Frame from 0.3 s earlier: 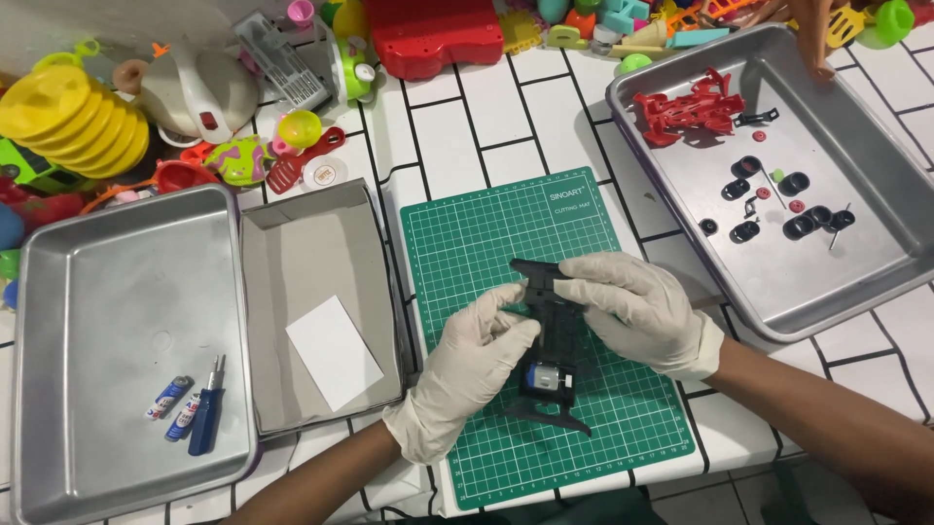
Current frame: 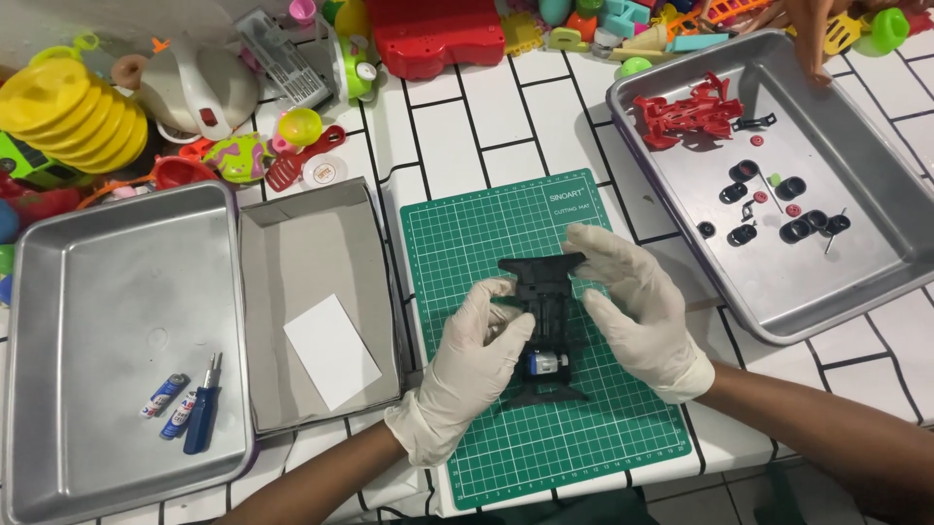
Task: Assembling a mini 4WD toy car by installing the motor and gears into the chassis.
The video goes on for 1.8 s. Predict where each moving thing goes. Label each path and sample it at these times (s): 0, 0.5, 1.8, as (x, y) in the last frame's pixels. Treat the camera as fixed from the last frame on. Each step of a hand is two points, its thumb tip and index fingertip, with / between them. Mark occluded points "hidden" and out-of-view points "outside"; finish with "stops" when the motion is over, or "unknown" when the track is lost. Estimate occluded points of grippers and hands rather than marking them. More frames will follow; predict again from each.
left hand: (533, 319)/(522, 292) (545, 333)/(534, 303) (548, 339)/(528, 303)
right hand: (585, 292)/(589, 238) (544, 332)/(544, 306) (544, 313)/(546, 305)

